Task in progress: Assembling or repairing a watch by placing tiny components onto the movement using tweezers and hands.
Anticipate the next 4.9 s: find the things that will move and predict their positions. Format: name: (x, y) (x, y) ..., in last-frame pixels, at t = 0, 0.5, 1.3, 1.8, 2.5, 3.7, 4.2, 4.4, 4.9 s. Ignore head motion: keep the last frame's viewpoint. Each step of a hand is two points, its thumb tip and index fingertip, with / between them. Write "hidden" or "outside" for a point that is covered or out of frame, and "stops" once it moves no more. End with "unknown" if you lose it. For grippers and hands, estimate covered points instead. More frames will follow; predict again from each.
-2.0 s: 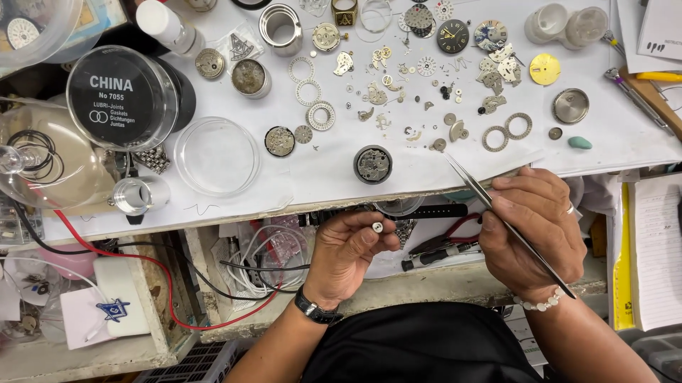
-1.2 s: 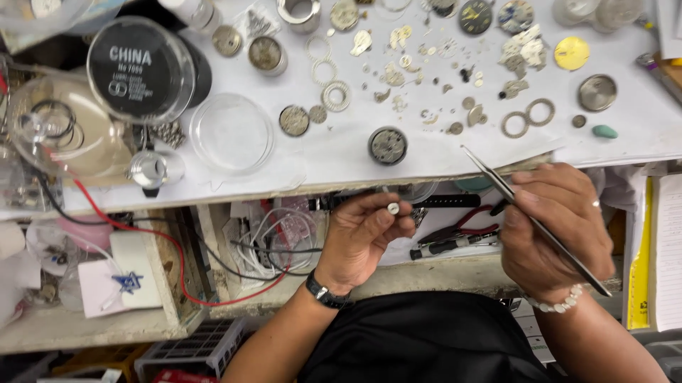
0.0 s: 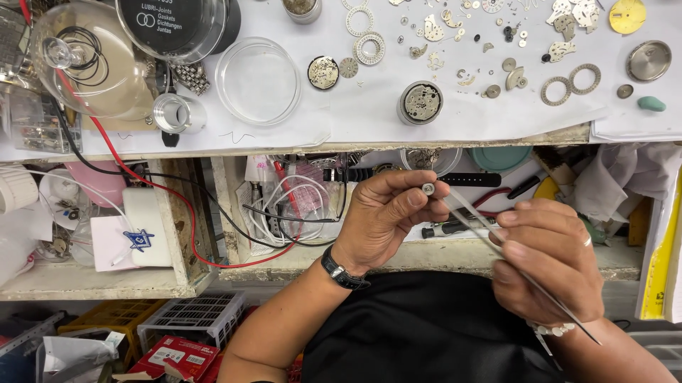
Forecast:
steel tweezers: (519, 266) (488, 221) (440, 215) (440, 213) (432, 202) (442, 209) (478, 227) (454, 216) (427, 207)
small round metal watch component: (428, 188) (421, 195) (419, 203) (422, 202) (417, 195) (424, 198) (416, 199) (411, 198) (418, 204)
left hand: (421, 198)/(432, 177) (416, 204)/(422, 185) (418, 213)/(418, 192) (422, 213)/(421, 191) (417, 204)/(414, 190) (420, 206)/(419, 191) (414, 207)/(412, 198) (410, 205)/(408, 196) (415, 212)/(414, 194)
right hand: (503, 262)/(512, 248) (481, 250)/(493, 246) (458, 217)/(452, 213) (459, 216)/(451, 211) (456, 209)/(443, 203) (453, 211)/(452, 202) (466, 222)/(468, 210) (461, 217)/(458, 205) (452, 210)/(437, 203)

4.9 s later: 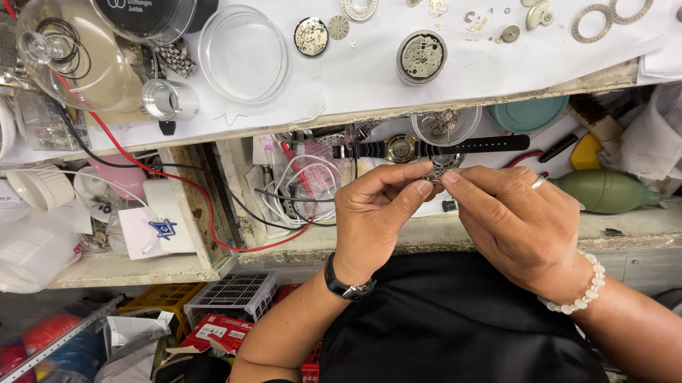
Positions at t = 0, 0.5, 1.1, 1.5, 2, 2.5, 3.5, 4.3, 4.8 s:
steel tweezers: (440, 181) (439, 179) (446, 181) (445, 181) (445, 181) (449, 179) (663, 274) (594, 250) (588, 255)
small round metal watch component: (430, 178) (434, 178) (435, 178) (437, 179) (439, 178) (438, 177) (441, 170) (449, 187) (451, 190)
left hand: (428, 187)/(426, 167) (433, 189)/(432, 170) (435, 189)/(433, 168) (437, 190)/(436, 169) (438, 190)/(437, 168) (439, 188)/(438, 167) (445, 182)/(442, 155) (449, 193)/(452, 172) (447, 196)/(453, 175)
right hand: (469, 182)/(451, 175) (469, 182)/(447, 176) (474, 181)/(456, 175) (471, 184)/(452, 176) (472, 183)/(454, 176) (478, 180)/(460, 173) (626, 226)/(642, 162) (504, 237)/(520, 208) (493, 229)/(484, 200)

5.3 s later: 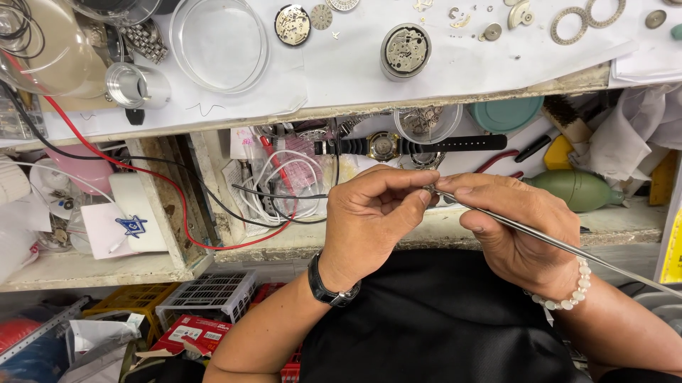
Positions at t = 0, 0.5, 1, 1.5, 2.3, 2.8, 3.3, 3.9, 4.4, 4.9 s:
steel tweezers: (559, 246) (559, 253) (554, 260) (551, 258) (575, 169) (578, 163) (588, 159) (526, 223) (509, 223) (517, 226)
small round metal watch component: (432, 189) (430, 189) (430, 189) (427, 189) (423, 171) (427, 159) (435, 152) (442, 151) (435, 152) (436, 152)
left hand: (427, 195)/(432, 175) (425, 194)/(432, 175) (425, 193)/(432, 175) (424, 194)/(430, 175) (424, 184)/(425, 162) (430, 172)/(428, 150) (438, 165)/(435, 142) (446, 166)/(443, 138) (438, 164)/(438, 138) (437, 164)/(437, 139)
right hand: (467, 218)/(458, 194) (463, 221)/(457, 196) (464, 221)/(458, 201) (463, 223)/(456, 201) (543, 125)/(575, 102) (540, 116)/(560, 110) (545, 110)/(561, 103) (491, 200)/(496, 191) (471, 196)/(474, 191) (476, 196)/(484, 191)

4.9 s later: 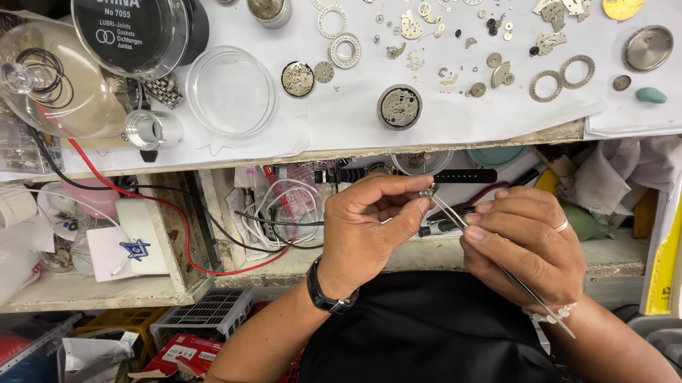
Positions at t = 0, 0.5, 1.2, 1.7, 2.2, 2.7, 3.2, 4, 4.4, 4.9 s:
steel tweezers: (502, 266) (497, 265) (495, 230) (488, 237) (477, 245) (481, 248) (480, 246) (474, 244) (498, 252) (534, 287)
small round metal watch component: (427, 193) (426, 194) (428, 194) (425, 202) (424, 214) (426, 218) (428, 220) (423, 220) (419, 214) (416, 210)
left hand: (429, 203)/(429, 180) (427, 206)/(427, 181) (423, 202)/(424, 184) (423, 208)/(422, 197) (421, 224)/(418, 206) (422, 225)/(422, 208) (423, 226)/(422, 213) (421, 224)/(420, 214) (419, 218)/(415, 210) (415, 213)/(411, 206)
right hand: (465, 235)/(472, 232) (461, 236)/(466, 232) (447, 218)/(464, 198) (442, 217)/(456, 212) (435, 227)/(437, 217) (434, 224)/(436, 217) (436, 224)/(439, 217) (432, 226)/(434, 218) (473, 239)/(475, 193) (464, 251)/(468, 238)

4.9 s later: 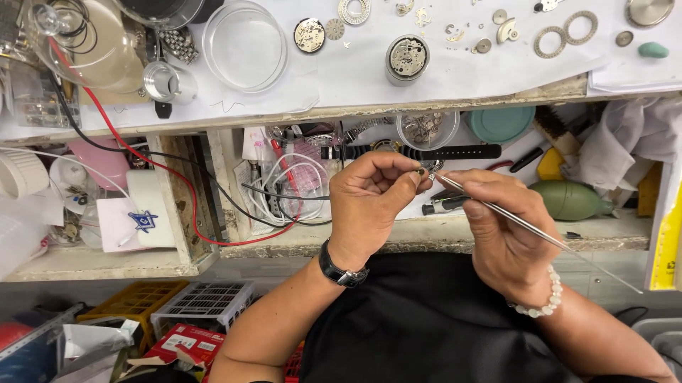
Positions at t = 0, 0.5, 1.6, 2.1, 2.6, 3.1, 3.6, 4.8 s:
steel tweezers: (538, 233) (513, 244) (500, 249) (512, 245) (508, 251) (497, 250) (490, 252) (499, 252)
right hand: (468, 204)/(473, 189) (444, 205)/(448, 200) (445, 205)/(445, 198) (450, 200)/(452, 197) (451, 204)/(452, 197) (450, 205)/(448, 197) (442, 199)/(442, 198) (443, 199)/(446, 199)

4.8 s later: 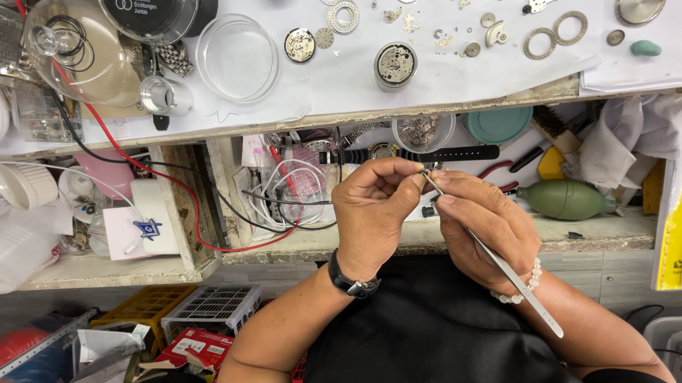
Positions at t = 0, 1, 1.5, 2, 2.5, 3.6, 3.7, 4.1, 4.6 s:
steel tweezers: (493, 255) (507, 252) (503, 254) (502, 251) (501, 251) (504, 249) (503, 249) (501, 250) (498, 252)

